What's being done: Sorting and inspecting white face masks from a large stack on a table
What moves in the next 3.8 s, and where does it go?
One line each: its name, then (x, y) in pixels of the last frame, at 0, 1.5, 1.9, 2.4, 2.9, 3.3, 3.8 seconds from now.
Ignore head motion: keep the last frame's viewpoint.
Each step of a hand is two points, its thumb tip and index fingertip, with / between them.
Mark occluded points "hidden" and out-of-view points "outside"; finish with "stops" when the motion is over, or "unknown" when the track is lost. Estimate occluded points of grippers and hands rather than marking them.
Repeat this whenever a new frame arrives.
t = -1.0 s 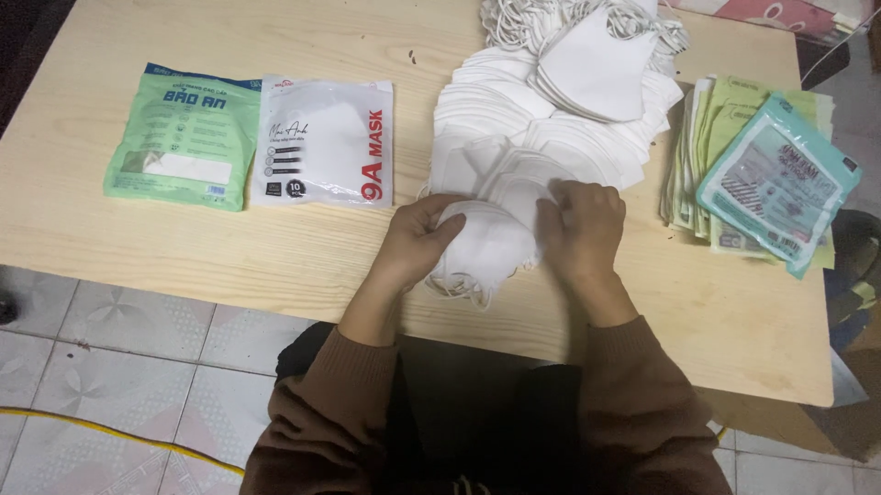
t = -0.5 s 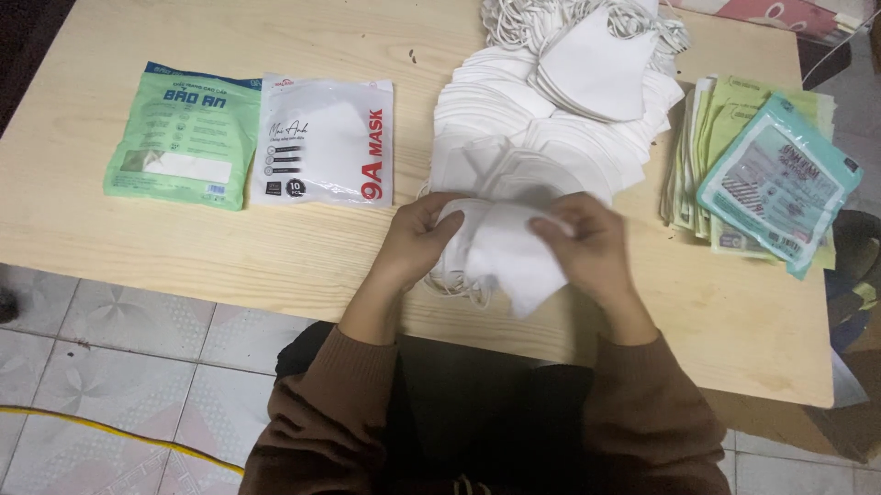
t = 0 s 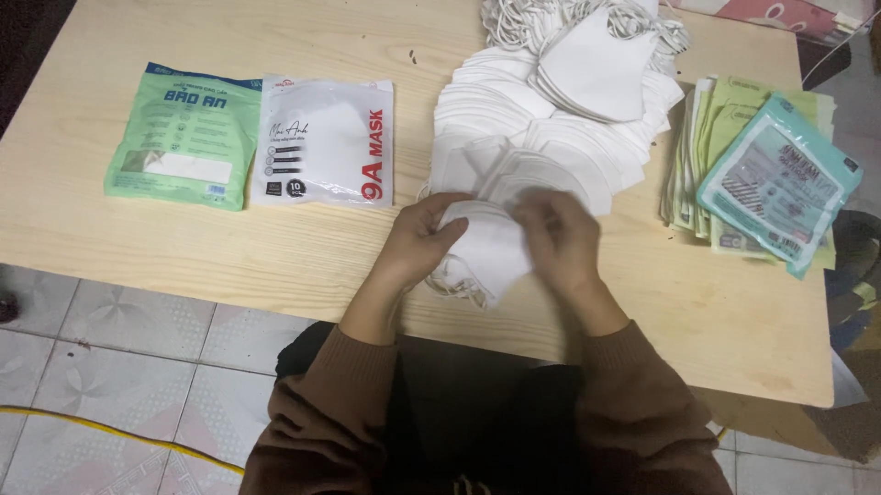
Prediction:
white folded face mask: hidden (510, 265) (488, 255) (492, 253) hidden hidden hidden
white folded face mask: hidden hidden hidden (537, 202) (512, 263) (494, 257) (492, 253)
left hand: (465, 213)/(468, 193) (453, 219)/(449, 184) (471, 226)/(462, 177) stops
right hand: (523, 207)/(527, 196) (520, 226)/(527, 218) (520, 209)/(523, 203) (562, 198)/(566, 194) (535, 223)/(548, 216) (523, 212)/(530, 200) (616, 195)/(615, 191)

